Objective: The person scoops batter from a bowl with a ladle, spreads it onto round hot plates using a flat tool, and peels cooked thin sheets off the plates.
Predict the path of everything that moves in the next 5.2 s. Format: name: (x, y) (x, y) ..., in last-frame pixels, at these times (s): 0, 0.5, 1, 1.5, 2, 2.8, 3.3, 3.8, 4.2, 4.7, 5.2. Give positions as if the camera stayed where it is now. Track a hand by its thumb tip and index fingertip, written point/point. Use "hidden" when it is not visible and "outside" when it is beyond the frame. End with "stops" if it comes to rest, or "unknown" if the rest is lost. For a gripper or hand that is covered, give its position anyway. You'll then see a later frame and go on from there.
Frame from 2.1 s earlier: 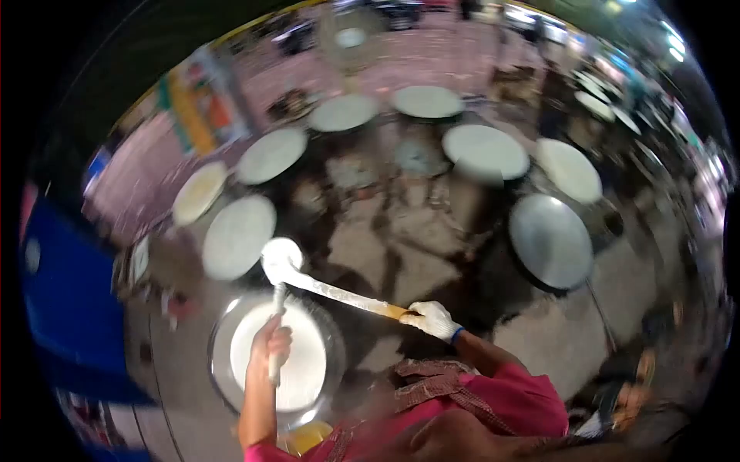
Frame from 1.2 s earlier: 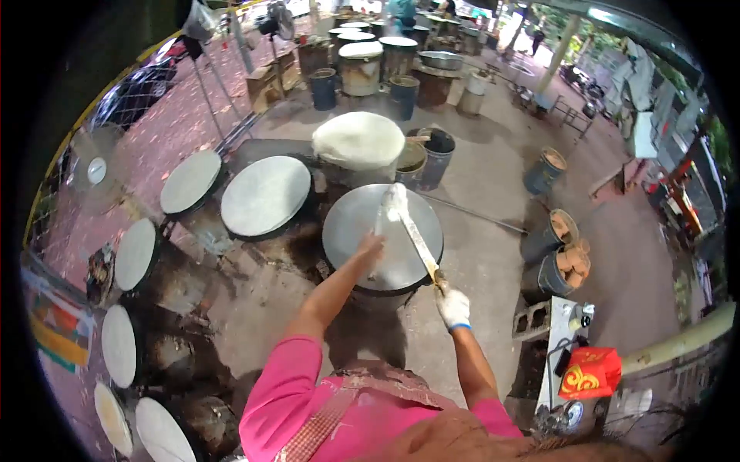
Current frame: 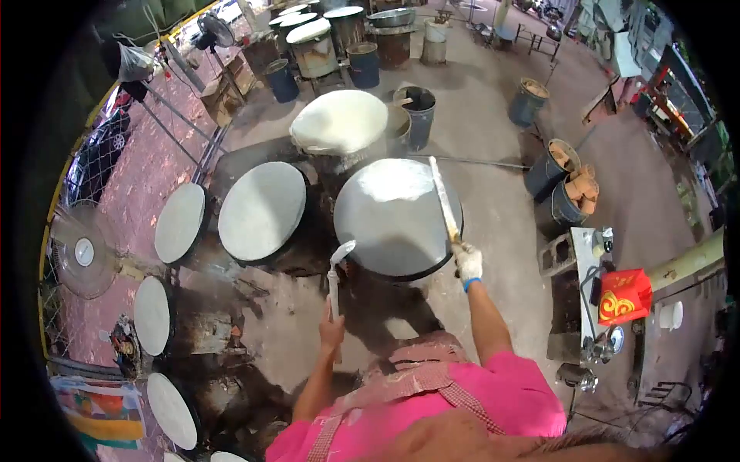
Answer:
metal ladle: (333, 283) (324, 304) (318, 327) (319, 352) (328, 362) (334, 386) (322, 400) (308, 423) (307, 427) (317, 395) (353, 363)
long flat wooden spreader: (445, 206) (392, 220) (416, 208) (420, 168) (394, 181) (411, 208) (489, 243) (440, 273) (445, 257) (431, 251) (461, 271)
left hand: (340, 316)/(327, 297) (346, 337)/(325, 322) (348, 348)/(327, 341) (352, 370)/(328, 363) (367, 375)/(339, 374) (371, 392)/(345, 396) (352, 410)/(329, 409) (334, 433)/(309, 428) (335, 436)/(310, 433) (333, 417)/(343, 424) (365, 388)/(370, 400)
right hand: (451, 247)/(450, 247) (428, 246)/(425, 247) (463, 224)/(459, 228) (452, 187)/(454, 192) (436, 185)/(440, 191) (454, 188)/(456, 191) (534, 249)/(534, 251) (464, 312)/(465, 306) (459, 294)/(461, 290) (444, 281)/(448, 279) (474, 281)/(472, 270)

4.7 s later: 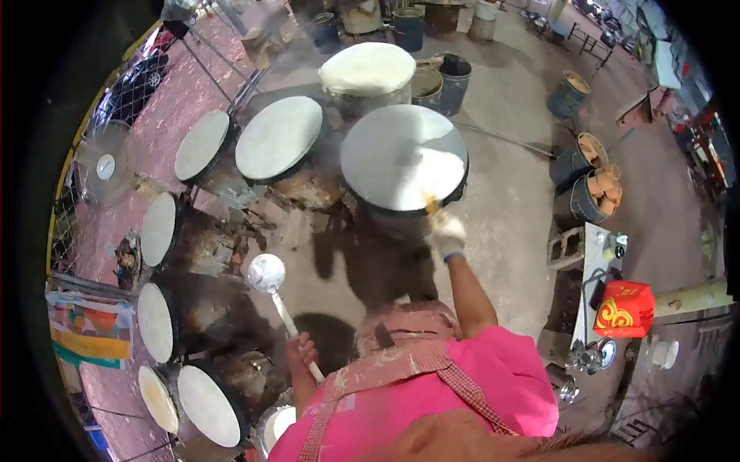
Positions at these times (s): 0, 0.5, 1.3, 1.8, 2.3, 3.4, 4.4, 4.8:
metal ladle: (281, 307) (323, 281) (297, 295) (307, 264) (375, 194) (236, 326) (175, 245) (179, 225)
long flat wooden spreader: (425, 191) (453, 217) (418, 200) (438, 169) (433, 215) (215, 257) (230, 151) (204, 179)
left hand: (291, 333)/(298, 344) (328, 310)/(329, 323) (303, 312)/(302, 322) (312, 282)/(309, 293) (386, 201)/(379, 201) (248, 339)/(254, 343) (176, 255)/(176, 258) (180, 232)/(179, 238)
right hand: (433, 223)/(439, 223) (464, 229)/(465, 219) (431, 222)/(431, 224) (467, 189)/(469, 188) (446, 240)/(447, 236) (248, 250)/(253, 249) (246, 154)/(254, 150) (230, 163)/(232, 157)

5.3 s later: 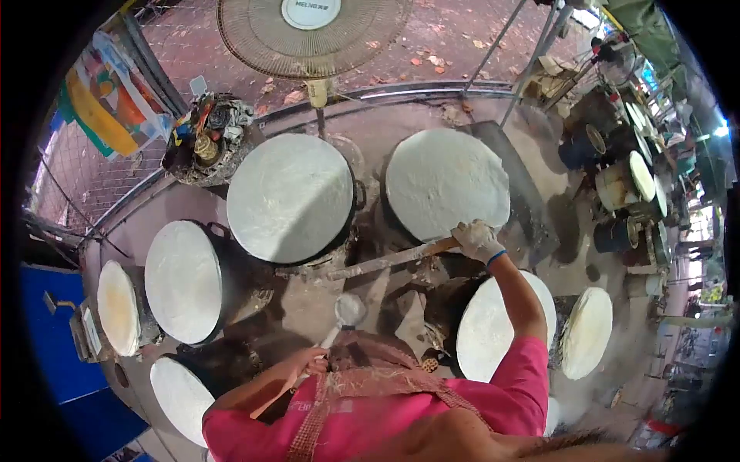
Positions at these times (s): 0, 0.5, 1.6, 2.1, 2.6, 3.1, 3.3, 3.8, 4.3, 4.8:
metal ladle: (332, 335) hidden hidden (351, 447) outside outside hidden outside (289, 360) (458, 182)
long flat wooden spreader: (393, 259) (602, 101) (623, 371) (537, 272) outside outside outside outside (386, 363) (497, 233)
thin round cooked sheet: (446, 185) (523, 130) (586, 334) hidden hidden hidden hidden hidden (587, 333) (587, 333)
right hand: (462, 243)/(459, 236) (583, 163)/(581, 163) (597, 377)/(593, 380) (534, 300)/(527, 297) outside outside outside outside (424, 385)/(426, 375) (488, 289)/(493, 282)

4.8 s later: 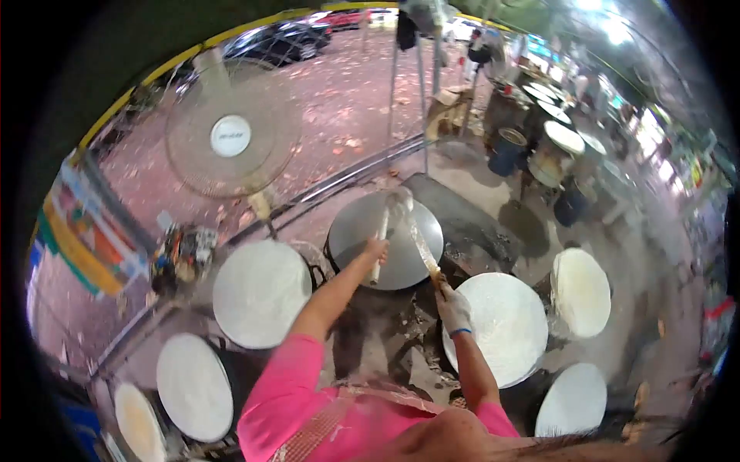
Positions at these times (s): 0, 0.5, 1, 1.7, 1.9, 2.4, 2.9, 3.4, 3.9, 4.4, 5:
metal ladle: (383, 229) (356, 187) (304, 274) (304, 281) (294, 292) (295, 311) (291, 322) (291, 325) (274, 333) (246, 347) (249, 357)
long flat wooden spreader: (423, 248) (424, 234) (384, 232) (385, 235) (424, 211) (385, 221) (381, 241) (383, 260) (413, 277) (354, 295) (392, 268)
left hand: (386, 244)/(378, 231) (354, 202)/(347, 178) (297, 301)/(298, 276) (298, 310)/(296, 287) (296, 323)/(286, 300) (302, 346)/(288, 329) (301, 352)/(287, 338) (308, 356)/(290, 345) (285, 366)/(272, 350) (253, 381)/(242, 359) (262, 392)/(254, 373)
right hand: (440, 295)/(443, 288) (428, 276)/(429, 276) (384, 264)/(389, 264) (406, 263)/(406, 268) (434, 243)/(432, 248) (418, 244)/(416, 247) (422, 255)/(421, 257) (432, 261)/(428, 260) (461, 282)/(466, 287) (362, 325)/(370, 322) (395, 304)/(398, 304)

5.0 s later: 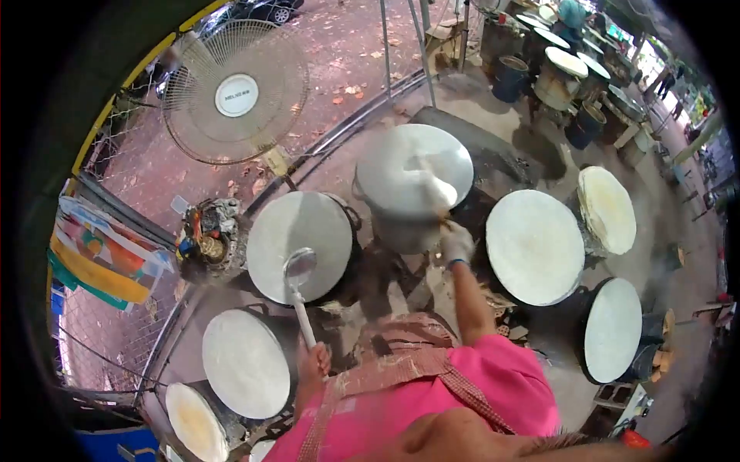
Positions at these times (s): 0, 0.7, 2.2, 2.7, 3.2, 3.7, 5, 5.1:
metal ladle: (302, 312) (326, 286) (321, 262) (388, 193) (364, 233) (388, 340) (479, 380) (474, 381)
long flat wooden spreader: (434, 191) (457, 169) (438, 175) (431, 203) (432, 202) (468, 248) (582, 342) (579, 342)
left hand: (322, 346)/(309, 329) (340, 320)/(328, 303) (325, 281)/(318, 293) (396, 201)/(391, 204) (355, 252)/(370, 245) (381, 351)/(387, 363) (473, 392)/(483, 387) (469, 392)/(479, 386)
right hand: (443, 227)/(445, 227) (462, 211)/(459, 216) (464, 208)/(467, 205) (451, 242)/(455, 240) (455, 245)/(460, 240) (489, 275)/(491, 266) (600, 379)/(603, 372) (600, 377)/(602, 371)

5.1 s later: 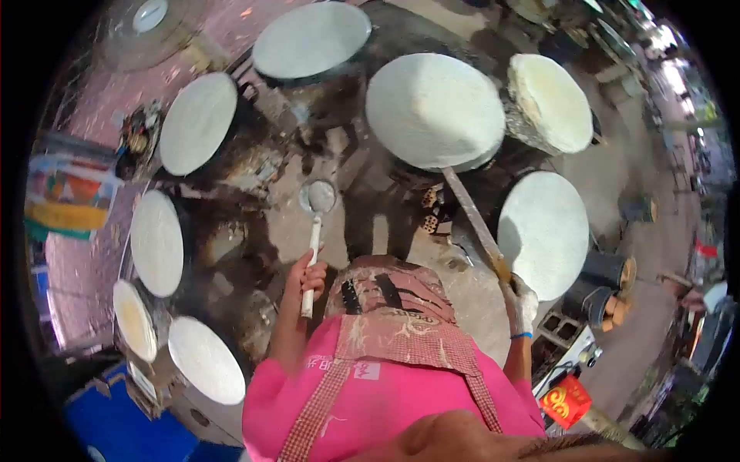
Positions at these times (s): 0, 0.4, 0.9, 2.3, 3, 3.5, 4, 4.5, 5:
metal ladle: (314, 239) (287, 250) (270, 257) (308, 211) (286, 274) (296, 349) (292, 349) (317, 440) (343, 413)
long flat wooden spreader: (476, 224) (459, 220) (389, 181) (614, 141) (357, 208) (369, 198) (346, 204) (255, 373) (307, 405)
thin round cooked sheet: (435, 111) (435, 111) (435, 111) (552, 102) (540, 92) (540, 92) (540, 92) hidden hidden
left hand: (308, 252)/(321, 248) (283, 263)/(283, 279) (268, 275)/(276, 266) (302, 231)/(317, 222) (292, 294)/(296, 278) (302, 363)/(306, 367) (306, 365)/(302, 355) (332, 438)/(332, 435) (341, 415)/(345, 410)
right hand: (505, 283)/(512, 276) (501, 275)/(509, 262) (456, 171)/(450, 155) (584, 139)/(580, 140) (417, 211)/(420, 205) (402, 190)/(400, 185) (380, 202)/(373, 190) (262, 342)/(253, 333) (303, 397)/(296, 388)

